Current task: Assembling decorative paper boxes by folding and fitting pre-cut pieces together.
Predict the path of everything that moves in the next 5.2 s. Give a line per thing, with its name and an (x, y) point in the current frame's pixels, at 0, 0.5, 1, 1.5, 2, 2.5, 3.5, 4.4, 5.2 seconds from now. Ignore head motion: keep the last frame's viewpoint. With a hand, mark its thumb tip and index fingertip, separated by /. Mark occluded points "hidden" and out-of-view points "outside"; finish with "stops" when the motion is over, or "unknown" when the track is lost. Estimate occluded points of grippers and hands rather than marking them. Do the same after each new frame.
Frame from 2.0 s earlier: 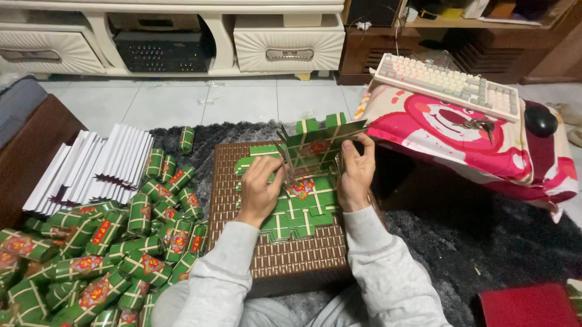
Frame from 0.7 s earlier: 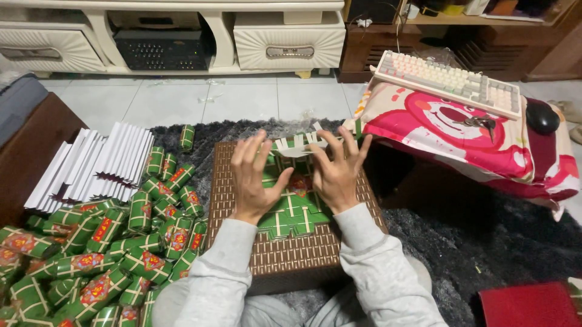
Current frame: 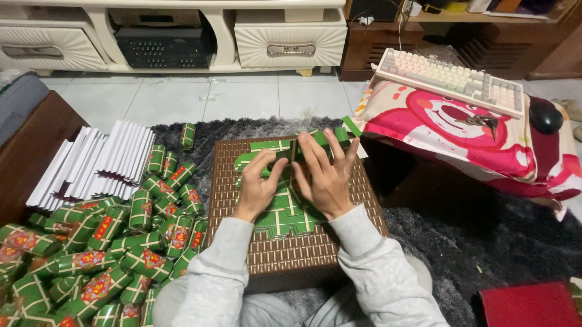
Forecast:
green patterned paper box with tabs: (305, 150) (301, 154) (299, 153) (294, 150) (294, 150) (286, 135) (290, 108) (288, 137) (295, 154)
left hand: (287, 161)/(289, 162) (281, 160)/(282, 158) (283, 159)/(286, 156) (286, 160)/(284, 141) (288, 163)/(290, 158) (245, 147)/(245, 145) (268, 150)/(264, 144) (247, 155)/(237, 125) (268, 156)/(265, 130)
right hand: (293, 160)/(299, 137) (293, 173)/(295, 173) (290, 164)/(292, 150) (291, 165)/(293, 152) (293, 164)/(294, 153) (298, 162)/(308, 145) (312, 148)/(312, 147) (336, 143)/(329, 133) (319, 148)/(325, 133)

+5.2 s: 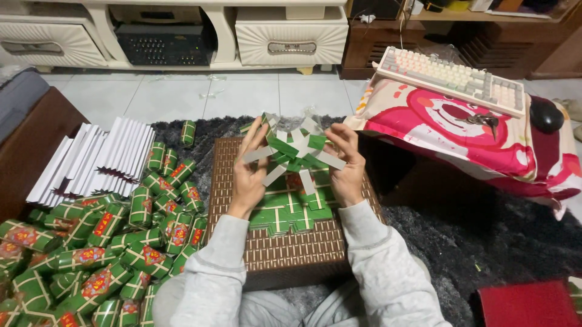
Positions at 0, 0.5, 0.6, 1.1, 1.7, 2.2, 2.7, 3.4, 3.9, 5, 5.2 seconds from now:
green patterned paper box with tabs: (296, 152) (290, 151) (292, 155) (289, 153) (285, 148) (284, 151) stops
left hand: (270, 154)/(267, 127) (247, 158)/(249, 147) (259, 168)/(258, 156) (271, 164)/(266, 162) (285, 173)/(272, 168) (286, 166)/(271, 167) (281, 160)/(269, 151) (288, 178)/(287, 145) (291, 181)/(287, 148) stops
right hand: (321, 146)/(328, 131) (335, 154)/(330, 159) (332, 155)/(329, 145) (316, 156)/(317, 135) (291, 175)/(300, 143) (294, 171)/(299, 141) (300, 167)/(307, 138) (297, 166)/(300, 137) (292, 169)/(296, 138) (292, 175)/(295, 144) (294, 173)/(296, 143)

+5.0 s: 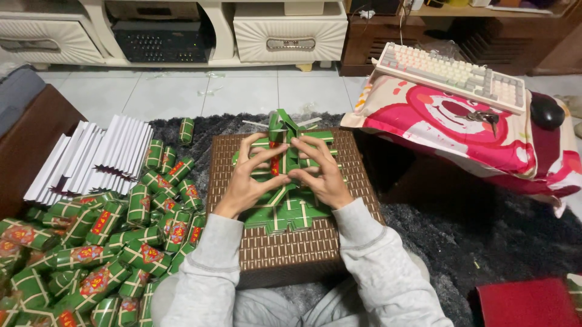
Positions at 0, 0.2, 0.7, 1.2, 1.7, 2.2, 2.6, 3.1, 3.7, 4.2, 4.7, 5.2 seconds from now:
left hand: (290, 180)/(285, 146) (291, 180)/(284, 145) (288, 201)/(287, 143) (293, 195)/(291, 144) (293, 187)/(287, 142) (287, 182)/(292, 145) (291, 181)/(287, 141) (251, 180)/(282, 144) (290, 177)/(281, 138) (289, 173)/(281, 135) (292, 176)/(284, 136) (290, 172)/(280, 134)
right hand: (291, 172)/(294, 140) (293, 170)/(295, 139) (294, 164)/(297, 132) (298, 159)/(300, 130) (295, 165)/(299, 130) (293, 167)/(301, 128) (291, 167)/(298, 129) (292, 167)/(303, 129) (289, 170)/(295, 135) (289, 166)/(286, 140) (290, 166)/(288, 139) (291, 162)/(295, 141)

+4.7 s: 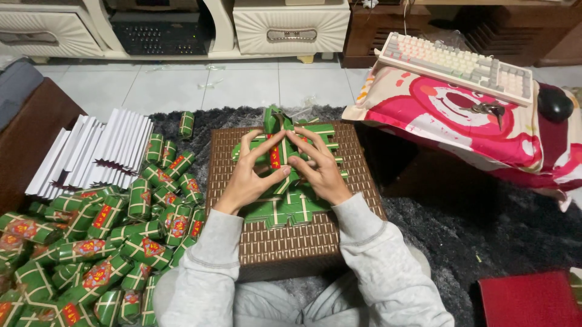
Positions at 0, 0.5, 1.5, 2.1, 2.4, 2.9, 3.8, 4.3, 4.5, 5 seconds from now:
green patterned paper box with tabs: (280, 146) (277, 146) (271, 140) (272, 133) (265, 135) (261, 136) (270, 138) stops
left hand: (291, 170)/(283, 130) (289, 166)/(279, 127) (282, 158)/(266, 121) (284, 157)/(266, 119) (280, 157)/(261, 122) (272, 154)/(251, 119) (273, 149)/(269, 122) (278, 151)/(271, 122) (279, 151)/(272, 122) (280, 154)/(276, 128)

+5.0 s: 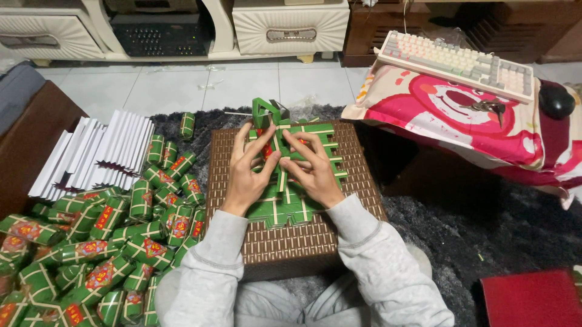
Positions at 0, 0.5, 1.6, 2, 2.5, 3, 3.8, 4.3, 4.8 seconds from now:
green patterned paper box with tabs: (272, 138) (272, 138) (280, 139) (278, 141) (280, 142) (280, 142) (286, 144) (291, 152) (278, 145)
left hand: (279, 154)/(274, 127) (279, 154)/(277, 129) (282, 161)/(280, 134) (282, 156)/(261, 144) (282, 156)/(259, 154) (290, 162)/(263, 136) (284, 158)/(283, 143) (283, 170)/(274, 142) (278, 155)/(265, 134)
right hand: (282, 163)/(286, 133) (280, 166)/(281, 135) (289, 155)/(304, 122) (283, 163)/(291, 130) (278, 168)/(281, 150) (282, 167)/(283, 149) (281, 168)/(294, 141) (286, 170)/(294, 132) (324, 143)/(314, 130)

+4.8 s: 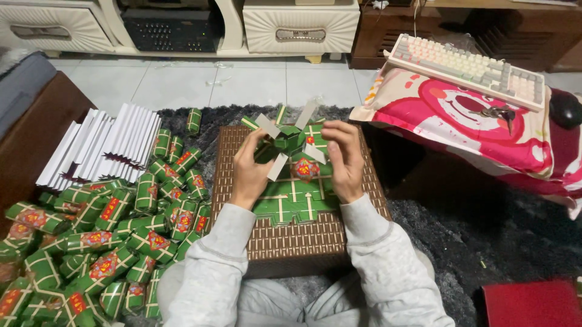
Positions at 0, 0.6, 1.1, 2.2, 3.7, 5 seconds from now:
green patterned paper box with tabs: (286, 144) (286, 145) (287, 146) (290, 147) (314, 123) (292, 153)
left hand: (285, 153)/(273, 132) (278, 151)/(273, 129) (283, 153)/(276, 132) (288, 161)/(273, 138) (261, 164)/(283, 136) (293, 186)/(285, 150)
right hand: (333, 142)/(324, 129) (297, 160)/(291, 145) (294, 156)/(297, 150) (304, 158)/(304, 142) (311, 148)/(328, 118) (291, 173)/(292, 145)

